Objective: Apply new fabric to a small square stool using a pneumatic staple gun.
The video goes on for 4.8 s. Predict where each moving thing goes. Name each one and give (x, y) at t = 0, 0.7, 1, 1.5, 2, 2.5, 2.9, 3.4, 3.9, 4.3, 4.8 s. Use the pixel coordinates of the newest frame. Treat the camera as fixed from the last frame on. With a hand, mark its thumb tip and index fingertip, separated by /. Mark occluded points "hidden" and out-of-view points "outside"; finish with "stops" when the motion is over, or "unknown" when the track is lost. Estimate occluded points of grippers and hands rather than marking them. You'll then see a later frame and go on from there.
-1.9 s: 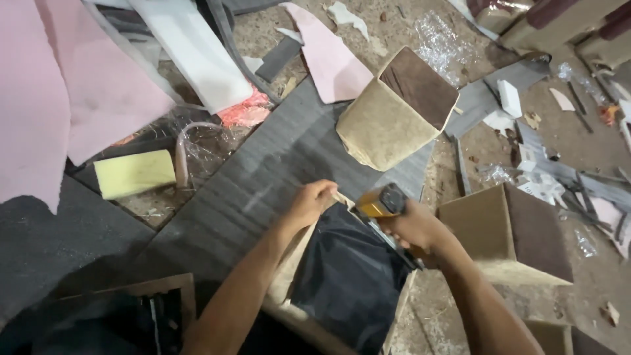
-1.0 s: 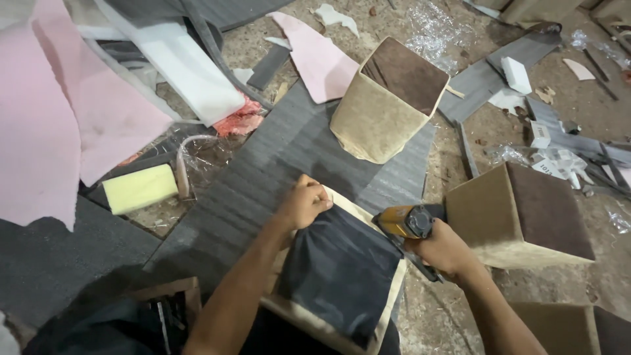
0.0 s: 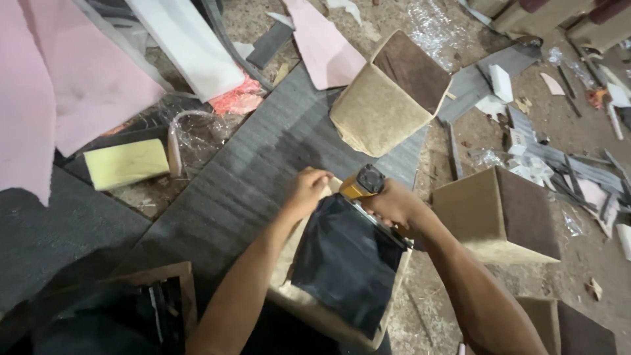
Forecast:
beige cube stool with brown top and black underside: (340, 264) (341, 265) (338, 267) (335, 263) (346, 258) (353, 266) (362, 270) (358, 272) (359, 253) stops
yellow pneumatic staple gun: (365, 189) (435, 217) (425, 233) (426, 312) outside outside outside outside (420, 317) (472, 312) (476, 349)
left hand: (328, 183)/(330, 178) (357, 201)/(350, 174) (358, 210)/(344, 180) (289, 237)/(287, 226) (315, 246)/(292, 254) (307, 270)/(301, 263) (314, 275)/(320, 260) (382, 317)/(391, 289) (398, 327)/(406, 300) (401, 327)/(406, 302) (406, 326)/(408, 306)
right hand: (364, 203)/(370, 211) (419, 221)/(413, 219) (405, 234)/(397, 229) (407, 305)/(402, 305) (380, 282)/(373, 277) (394, 292)/(394, 297) (405, 291)/(407, 292) (394, 300)/(398, 300) (391, 307)/(403, 299) (447, 308)/(443, 304) (451, 324)/(443, 301)

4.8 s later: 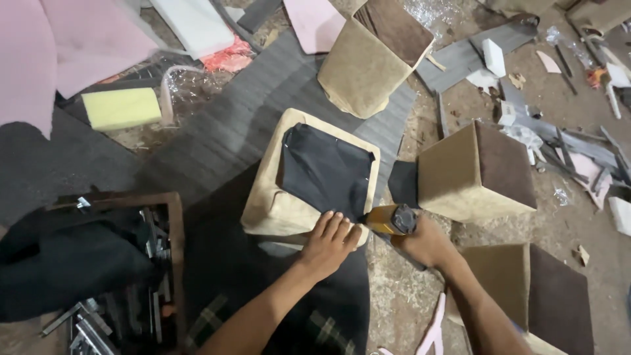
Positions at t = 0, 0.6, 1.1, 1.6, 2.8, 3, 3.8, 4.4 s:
beige cube stool with brown top and black underside: (314, 179) (315, 187) (311, 182) (305, 175) (304, 175) (311, 179) (295, 181) (304, 170)
yellow pneumatic staple gun: (391, 224) (397, 220) (347, 197) (292, 179) (396, 155) (404, 150) (290, 148) (391, 260)
left hand: (358, 245)/(358, 225) (286, 187)/(291, 185) (275, 211)/(283, 192) (285, 221)/(280, 193) (309, 226)/(307, 184) (310, 233)/(301, 175) (300, 229)/(277, 185) (283, 210)/(267, 179)
right hand: (396, 240)/(392, 223) (405, 233)/(401, 220) (363, 214)/(362, 202) (318, 198)/(330, 192) (399, 171)/(395, 164) (406, 163)/(404, 161) (310, 167)/(313, 158) (392, 260)/(395, 264)

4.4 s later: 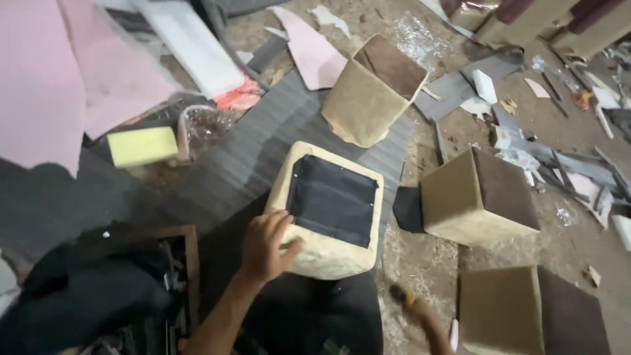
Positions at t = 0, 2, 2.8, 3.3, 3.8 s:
beige cube stool with brown top and black underside: (325, 211) (469, 219) (380, 264) (425, 287) (465, 271)
yellow pneumatic staple gun: (404, 298) outside outside outside (399, 336)
right hand: (405, 297)/(408, 302) (413, 263)/(435, 262) (433, 326)/(429, 317) (511, 334)/(487, 313) outside

